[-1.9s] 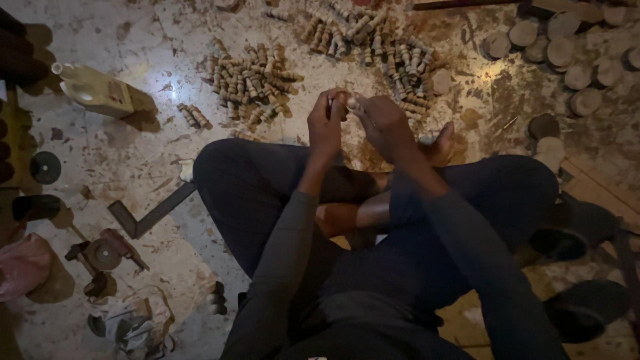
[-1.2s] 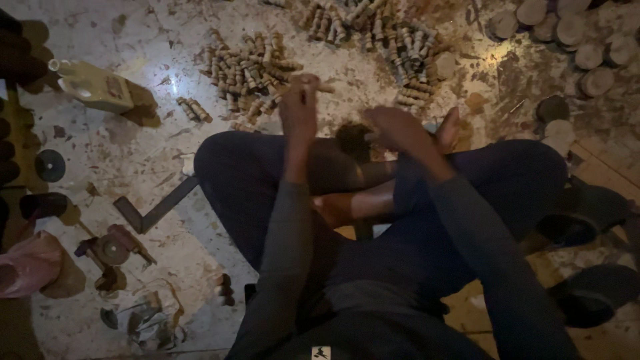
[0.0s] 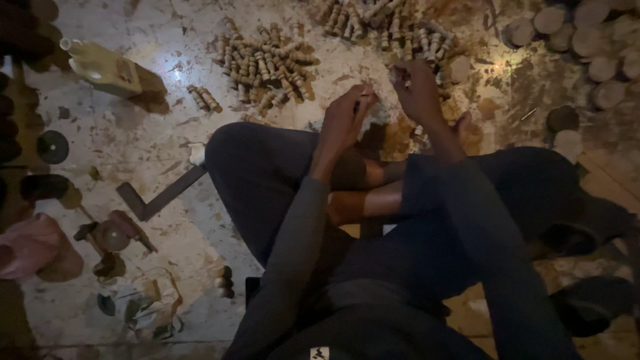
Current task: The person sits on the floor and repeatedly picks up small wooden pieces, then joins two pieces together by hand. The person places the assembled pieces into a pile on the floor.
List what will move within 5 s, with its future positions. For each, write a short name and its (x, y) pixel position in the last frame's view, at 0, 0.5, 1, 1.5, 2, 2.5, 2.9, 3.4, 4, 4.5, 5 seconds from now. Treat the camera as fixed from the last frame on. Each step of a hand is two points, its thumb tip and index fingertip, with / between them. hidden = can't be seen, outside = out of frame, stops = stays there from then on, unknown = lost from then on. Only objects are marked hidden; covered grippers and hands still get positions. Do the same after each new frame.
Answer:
turned wooden spindle piece: (402, 76) (382, 93) (379, 97) stops
left hand: (371, 99)/(370, 89) (361, 88)/(369, 77) (366, 90)/(372, 84) (362, 89)/(369, 86) (360, 84)/(365, 84) (355, 87)/(362, 81) (357, 88)/(368, 84) stops
right hand: (389, 72)/(393, 63) (384, 101)/(385, 95) (376, 100)/(374, 99) (375, 103)/(377, 115) (373, 102)/(371, 106) (379, 101)/(374, 97) (377, 101)/(374, 106) (380, 95)/(375, 103) (377, 100)/(379, 95) stops

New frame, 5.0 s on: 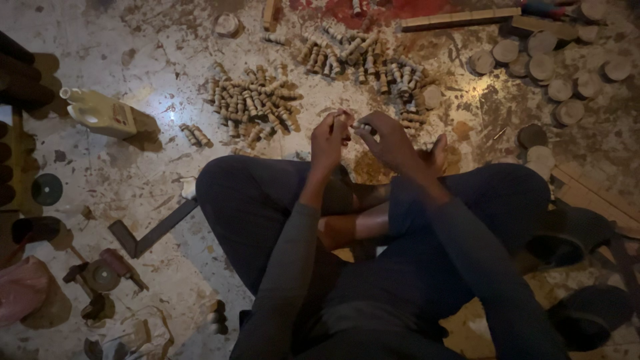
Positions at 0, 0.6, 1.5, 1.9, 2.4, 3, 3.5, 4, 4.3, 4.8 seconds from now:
turned wooden spindle piece: (358, 127) (358, 124) (356, 112) (360, 124) (353, 127) (357, 127) (357, 126) (364, 113) (364, 116) (360, 118)
left hand: (342, 115)/(350, 114) (340, 115)/(347, 111) (329, 109)/(343, 101) (347, 117)/(349, 110) (335, 115)/(341, 110) (343, 113)/(347, 113) (336, 114)/(343, 112) (330, 111)/(340, 112) (331, 111)/(338, 98) (346, 115)/(353, 101)
right hand: (358, 132)/(362, 127) (357, 128)/(361, 124) (361, 122)/(360, 111) (363, 129)/(362, 123) (352, 129)/(352, 133) (355, 131)/(359, 124) (353, 131)/(359, 123) (361, 116)/(362, 107) (361, 120)/(360, 106) (361, 124)/(360, 113)

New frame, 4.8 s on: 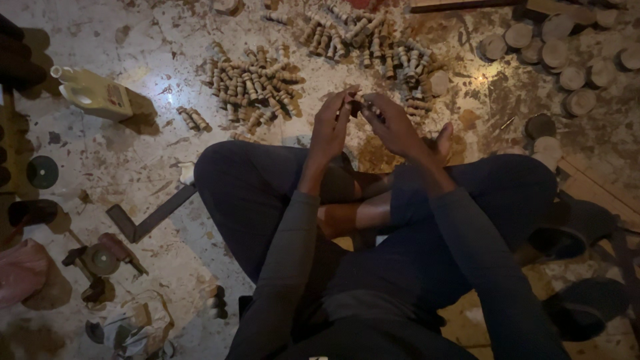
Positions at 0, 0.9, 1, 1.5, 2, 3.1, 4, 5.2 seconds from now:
left hand: (349, 101)/(357, 86) (347, 99)/(357, 96) (351, 99)/(361, 97) (353, 102)/(361, 98) (344, 100)/(356, 97) stops
right hand: (365, 110)/(363, 99) (362, 112)/(363, 122) (364, 116)/(362, 122) (366, 113)/(364, 120) (364, 116)/(363, 124) (366, 114)/(367, 105) (364, 115)/(359, 116) (362, 117)/(365, 112)

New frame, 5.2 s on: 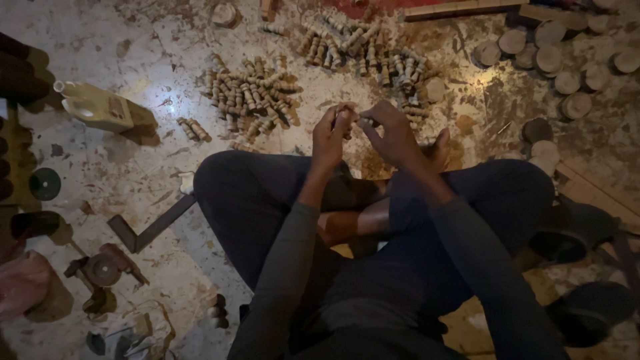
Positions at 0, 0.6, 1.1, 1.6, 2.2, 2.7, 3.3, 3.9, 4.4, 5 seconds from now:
left hand: (343, 111)/(351, 104) (333, 109)/(346, 104) (348, 110)/(356, 110) (346, 109)/(356, 108) (345, 110)/(353, 118) (354, 117)/(358, 109) (357, 117)/(359, 109) (355, 115)/(358, 112) (346, 108)/(356, 105) (349, 112)/(355, 107)
right hand: (360, 124)/(363, 119) (358, 122)/(356, 117) (364, 129)/(365, 122) (363, 128)/(366, 121) (361, 126)/(364, 121) (364, 129)/(367, 123) (365, 133)/(369, 134) (363, 130)/(361, 125) (365, 126)/(364, 115) (361, 127)/(362, 118)

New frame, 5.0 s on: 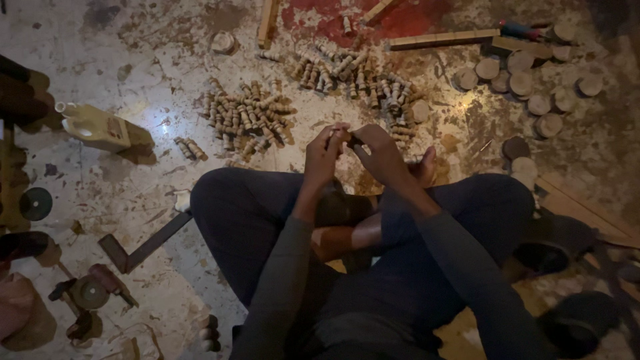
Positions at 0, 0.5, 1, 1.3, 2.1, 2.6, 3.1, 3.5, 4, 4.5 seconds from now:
turned wooden spindle piece: (351, 138) (349, 139) (350, 140) (347, 140) (344, 137) (343, 141) (344, 140) (351, 132) (344, 129) (342, 126)
small reddish sandpaper scrap: (341, 132) (340, 132) (340, 131) (335, 131) (332, 132) (333, 133) (333, 129) (324, 128) stops
left hand: (340, 132)/(346, 128) (338, 132)/(345, 138) (341, 132)/(343, 126) (336, 131)/(340, 130) (329, 127)/(338, 126) (331, 128)/(340, 135) (331, 128)/(343, 133) (314, 122)/(331, 118) (316, 125)/(325, 113) (320, 125)/(326, 112)

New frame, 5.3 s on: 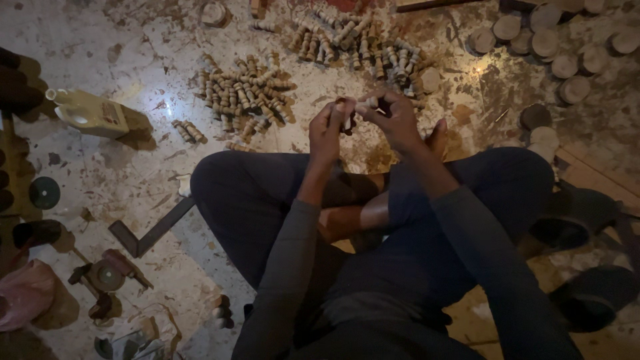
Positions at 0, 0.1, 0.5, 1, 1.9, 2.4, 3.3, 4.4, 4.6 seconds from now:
turned wooden spindle piece: (365, 104) (363, 104) (368, 103) (355, 108) (357, 113) (352, 114) (353, 113) (352, 113) (358, 112)
left hand: (340, 104)/(353, 105) (332, 105)/(343, 101) (327, 103)/(331, 87) (344, 105)/(346, 89) (345, 108)/(344, 99) (339, 106)/(338, 99) stops
right hand: (360, 109)/(361, 103) (361, 110)/(362, 101) (363, 105)/(364, 82) (353, 117)/(357, 112) (360, 113)/(358, 121) (356, 113)/(355, 126) (354, 114)/(352, 120) (352, 114)/(352, 123) (354, 117)/(359, 113)

